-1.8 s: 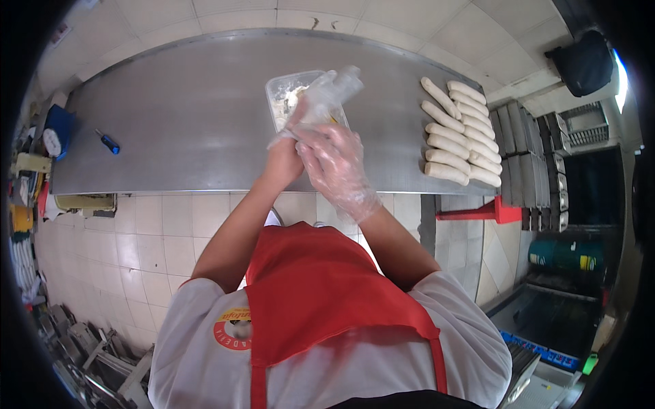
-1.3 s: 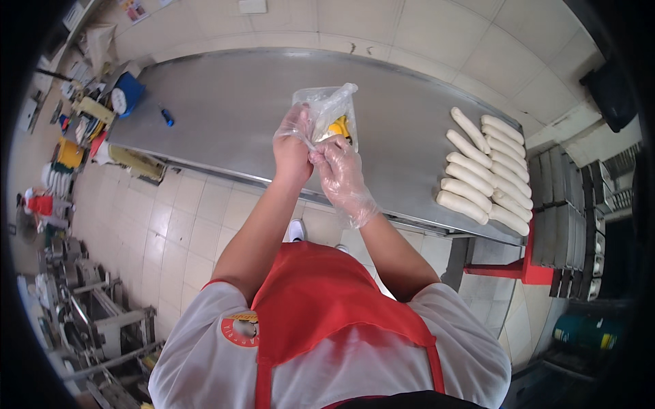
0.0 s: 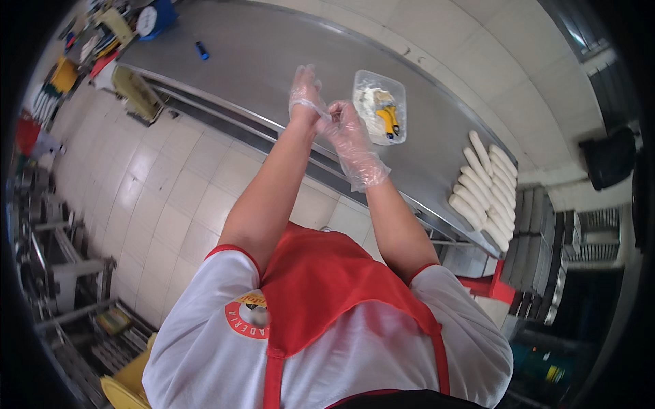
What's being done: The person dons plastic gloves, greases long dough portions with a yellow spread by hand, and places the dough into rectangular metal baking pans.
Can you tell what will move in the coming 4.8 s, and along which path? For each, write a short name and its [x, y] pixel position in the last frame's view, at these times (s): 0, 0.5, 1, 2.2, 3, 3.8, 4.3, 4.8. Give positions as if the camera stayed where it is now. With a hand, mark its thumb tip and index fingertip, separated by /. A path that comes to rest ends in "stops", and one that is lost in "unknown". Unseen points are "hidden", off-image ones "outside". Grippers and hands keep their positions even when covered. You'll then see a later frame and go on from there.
long white dough log: [496, 236] [496, 236] [496, 236] [496, 236] [496, 236] [496, 236] [495, 238] [522, 257]
left hand: [315, 66]/[311, 70] [336, 54]/[376, 54] [388, 100]/[378, 85] [343, 127]/[345, 141] [508, 183]/[508, 183] [509, 233]/[509, 214] [485, 236]/[488, 222] [531, 262]/[531, 248]
right hand: [328, 118]/[333, 119] [348, 141]/[354, 141] [361, 142]/[364, 143] [376, 120]/[371, 116] [513, 195]/[528, 173] [528, 216]/[532, 206] [497, 256]/[506, 243] [510, 247]/[514, 239]

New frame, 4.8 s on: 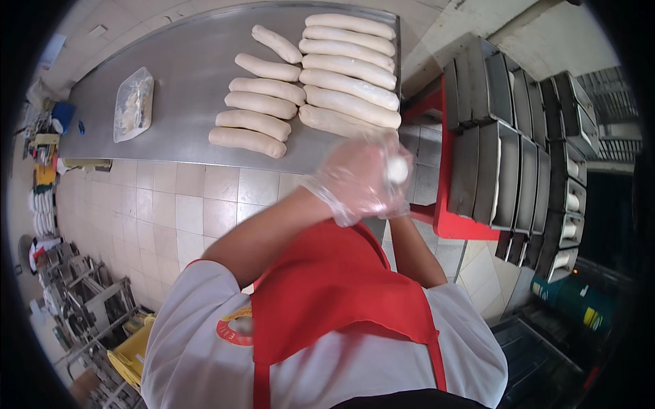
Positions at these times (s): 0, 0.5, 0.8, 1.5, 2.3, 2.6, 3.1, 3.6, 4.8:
long white dough log: [394, 171] [344, 95] [344, 86] [353, 93] [478, 78] [477, 73] hidden hidden hidden
left hand: [392, 184]/[386, 149] [342, 81]/[340, 57] [331, 98]/[337, 72] [329, 100]/[333, 81] [477, 55]/[483, 63] [479, 63]/[486, 68] [402, 146]/[385, 146] [189, 273]/[196, 274] [95, 356]/[96, 354]
right hand: [378, 156]/[388, 136] [349, 87]/[360, 66] [362, 90]/[366, 74] [369, 113]/[376, 92] [477, 104]/[487, 98] [482, 98]/[485, 79] [414, 30]/[380, 10] [104, 260]/[101, 270] [71, 250]/[71, 245]

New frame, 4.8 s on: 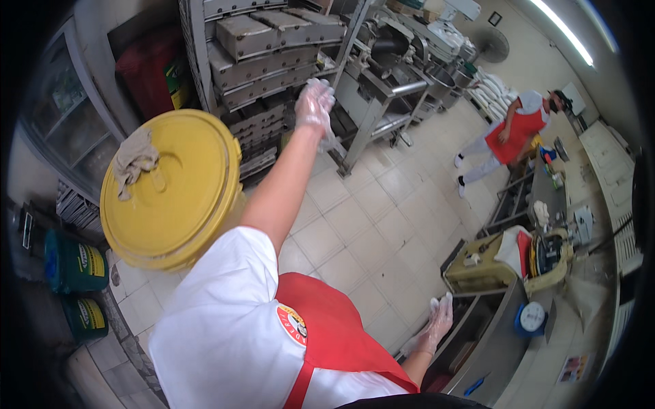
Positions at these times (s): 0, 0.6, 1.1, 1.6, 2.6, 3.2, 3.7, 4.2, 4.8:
three-loaf metal baking pan: [278, 31] [285, 15] outside [163, 168] [227, 100] stops
three-loaf metal baking pan: [271, 64] [271, 64] [271, 64] [271, 64] [271, 64] [291, 22] outside hidden hidden
three-loaf metal baking pan: [268, 89] [268, 89] [268, 89] [268, 89] [268, 89] [289, 68] [405, 1] [598, 100] hidden
left hand: [312, 80]/[315, 78] [294, 14]/[288, 16] outside [145, 163]/[150, 160] [261, 95]/[258, 95] [277, 27]/[278, 27] unknown
right hand: [443, 302]/[447, 295] [417, 150]/[415, 148] [362, 133]/[357, 132] [372, 144]/[369, 143] [280, 115]/[271, 116] [267, 86]/[258, 88] outside unknown

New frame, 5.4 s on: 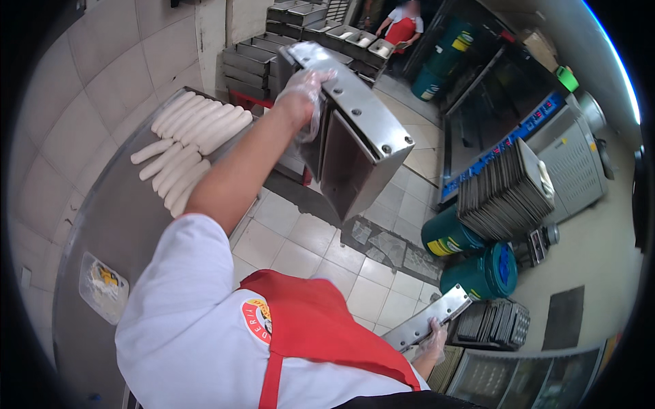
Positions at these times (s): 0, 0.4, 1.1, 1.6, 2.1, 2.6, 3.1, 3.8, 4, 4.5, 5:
three-loaf metal baking pan: [346, 128] [295, 33] [256, 44] stops
three-loaf metal baking pan: [425, 322] [438, 212] [352, 35] [309, 52] [302, 55] stops
left hand: [333, 73]/[330, 73] [317, 8]/[305, 10] [286, 40]/[281, 40] [244, 49]/[239, 52] [278, 127]/[264, 130] [266, 189]/[268, 196] [145, 295]/[154, 292] [74, 306]/[74, 282] [82, 254]/[92, 225] [146, 168]/[149, 163] [215, 149]/[211, 141]
right hand: [434, 318]/[434, 316] [439, 222]/[442, 221] [379, 65]/[379, 61] [337, 59]/[337, 60] [331, 56]/[321, 47] [201, 156]/[189, 175] [104, 287]/[96, 288] [90, 294]/[87, 298] [89, 275]/[68, 258] [180, 173]/[170, 170] [239, 125]/[228, 126]

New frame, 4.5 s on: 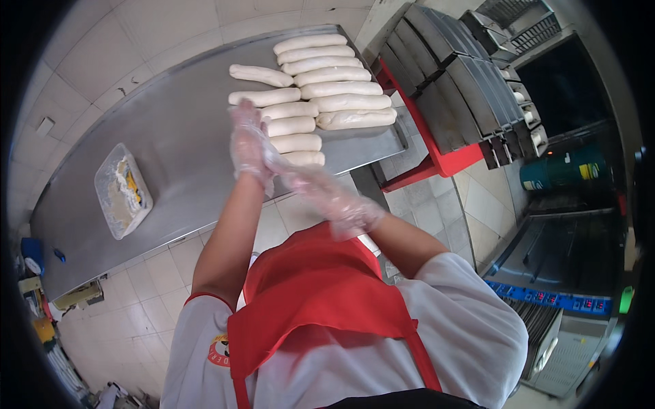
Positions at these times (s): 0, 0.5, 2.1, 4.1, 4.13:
long white dough log: [356, 120] [361, 122] [413, 121] hidden hidden
long white dough log: [350, 103] [350, 103] [350, 103] [358, 113] [359, 120]
left hand: [248, 115]/[256, 103] [341, 130]/[342, 116] [378, 121]/[376, 113] [337, 130]/[332, 115] [340, 142]/[331, 126]
right hand: [293, 178]/[280, 150] [382, 122]/[369, 113] [442, 128]/[423, 107] [376, 113]/[364, 100] [380, 118]/[366, 105]

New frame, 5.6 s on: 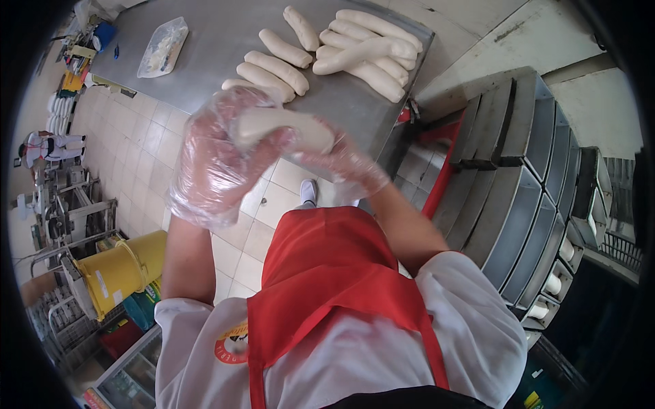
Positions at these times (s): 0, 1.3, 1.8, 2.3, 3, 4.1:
long white dough log: [283, 129] [326, 137] [506, 220] [516, 239] hidden hidden
long white dough log: [363, 52] [363, 52] [363, 52] [362, 52] [360, 52] [325, 135]
left hand: [278, 136]/[273, 102] [314, 160]/[310, 130] [490, 185]/[501, 174] [519, 197]/[525, 201] [331, 82]/[331, 60] [319, 157]/[305, 129]
right hand: [305, 166]/[303, 124] [350, 144]/[340, 118] [488, 279]/[500, 245] [504, 275]/[515, 259] [390, 107]/[395, 75] [334, 138]/[325, 120]

